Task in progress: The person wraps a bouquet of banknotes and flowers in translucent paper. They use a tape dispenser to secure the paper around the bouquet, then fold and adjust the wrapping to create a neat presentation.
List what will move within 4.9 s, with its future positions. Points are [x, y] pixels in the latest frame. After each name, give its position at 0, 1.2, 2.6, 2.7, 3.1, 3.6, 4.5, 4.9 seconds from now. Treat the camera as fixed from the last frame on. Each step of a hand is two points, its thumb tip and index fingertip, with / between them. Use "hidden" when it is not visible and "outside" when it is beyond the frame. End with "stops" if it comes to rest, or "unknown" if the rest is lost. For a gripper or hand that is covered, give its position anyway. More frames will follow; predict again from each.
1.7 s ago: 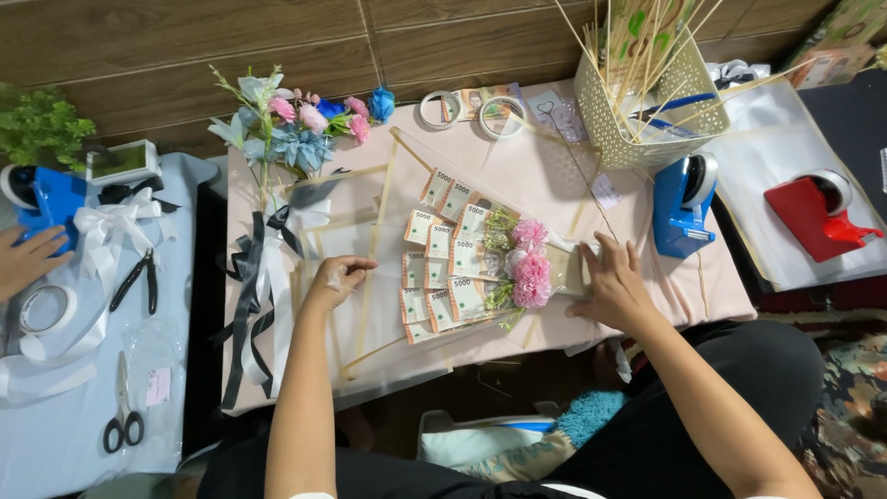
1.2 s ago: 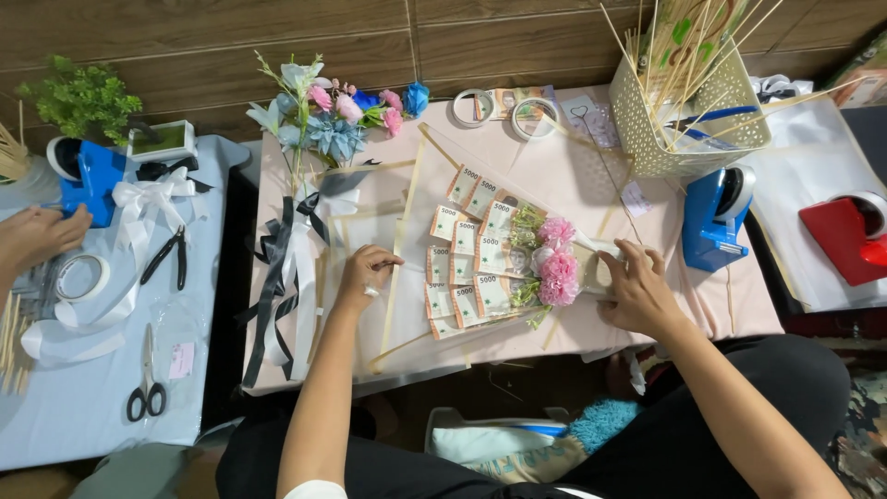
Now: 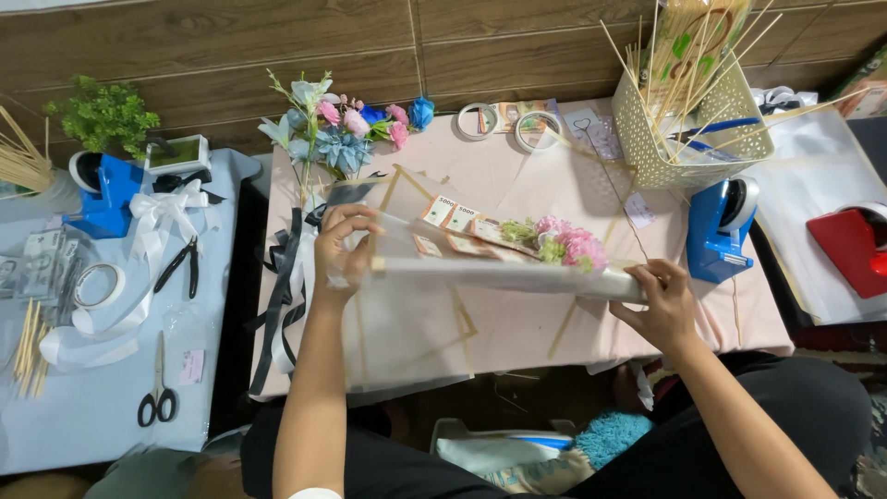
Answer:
banknote and flower bouquet: [510, 252] [499, 278] [481, 281] [483, 280] [480, 279] [475, 280] [493, 278] [497, 277]
left hand: [382, 232]/[381, 238] [394, 264]/[393, 264] [401, 244]/[401, 242] [401, 245]/[401, 243] [399, 246]/[400, 243] [395, 241]/[399, 240] [397, 244]/[404, 249] [403, 259]/[402, 260]
right hand: [615, 296]/[632, 271] [608, 280]/[603, 276] [406, 234]/[394, 219] [404, 235]/[395, 214] [400, 236]/[400, 218] [398, 240]/[400, 222] [575, 286]/[586, 242] [617, 311]/[604, 297]

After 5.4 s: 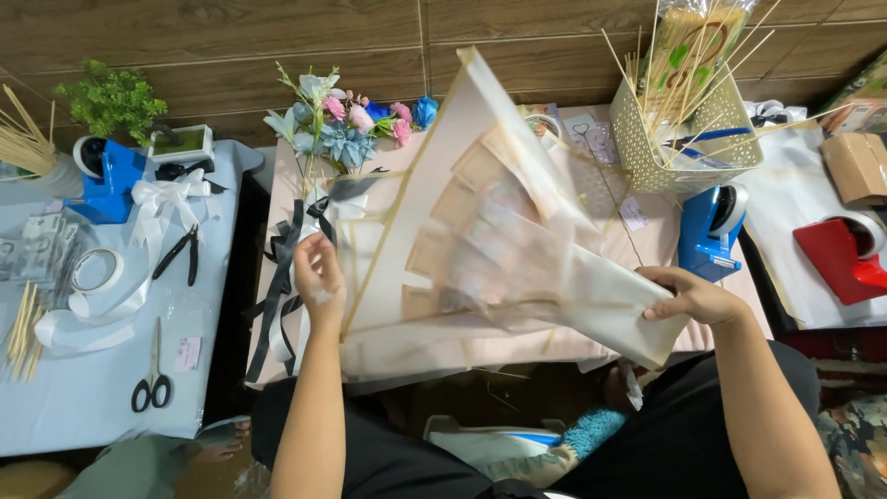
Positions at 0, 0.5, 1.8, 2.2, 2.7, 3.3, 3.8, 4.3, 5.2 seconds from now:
banknote and flower bouquet: [510, 247] [560, 140] [430, 232] [440, 232] [425, 233] stops
translucent gold-edged wrapping sheet: [589, 215] [589, 215] [528, 247] [534, 237] [543, 267] [549, 278] [533, 280] stops
left hand: [326, 244]/[318, 236] [537, 320]/[514, 275] [466, 285]/[425, 285] [467, 289]/[432, 287] [442, 303]/[411, 299] [575, 330]/[556, 314] [544, 327]/[536, 318] [540, 333]/[542, 310] [451, 310]/[392, 305]
right hand: [640, 325]/[622, 286] [584, 280]/[611, 260] [563, 280]/[592, 273] [569, 269]/[590, 259] [606, 286]/[610, 254] [599, 294]/[603, 265] [550, 276]/[560, 259] [564, 292]/[585, 265] [560, 291]/[580, 269]

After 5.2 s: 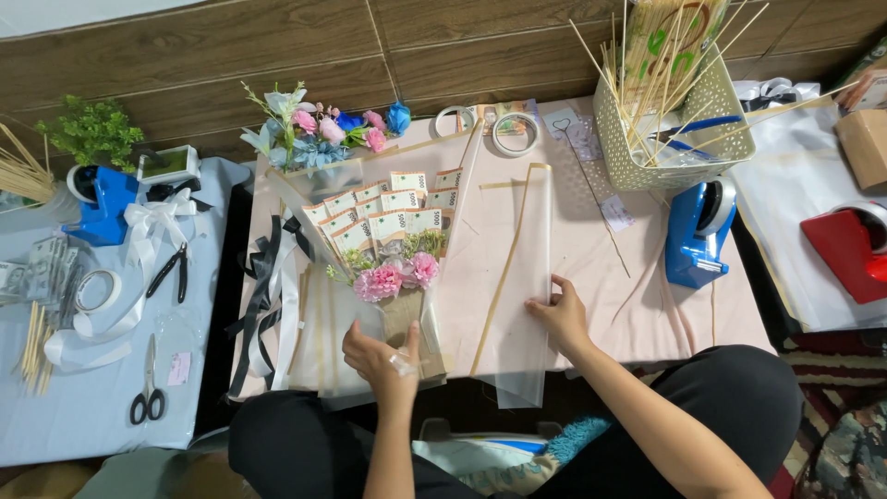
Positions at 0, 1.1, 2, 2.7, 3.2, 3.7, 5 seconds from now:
banknote and flower bouquet: [391, 249] [467, 249] [495, 250] [503, 254] [506, 256] [505, 256] [490, 259]
translucent gold-edged wrapping sheet: [510, 284] [544, 281] [559, 279] [569, 285] [572, 285] [567, 285] [549, 288]
left hand: [415, 326]/[356, 322] [488, 324]/[457, 314] [503, 323]/[469, 310] [514, 334]/[481, 317] [515, 338]/[482, 321] [511, 338]/[476, 317] [506, 350]/[509, 339]
right hand: [528, 302]/[553, 277] [530, 329]/[561, 311] [545, 315]/[569, 296] [551, 317]/[569, 308] [567, 314]/[578, 305] [549, 316]/[563, 305] [534, 320]/[554, 306]

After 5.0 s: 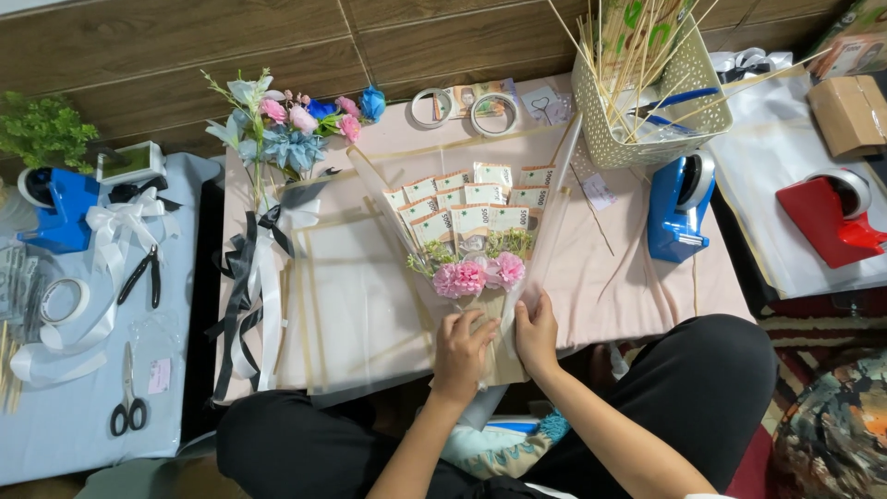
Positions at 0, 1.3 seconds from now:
left hand: [495, 334]/[497, 323] [513, 331]/[512, 326]

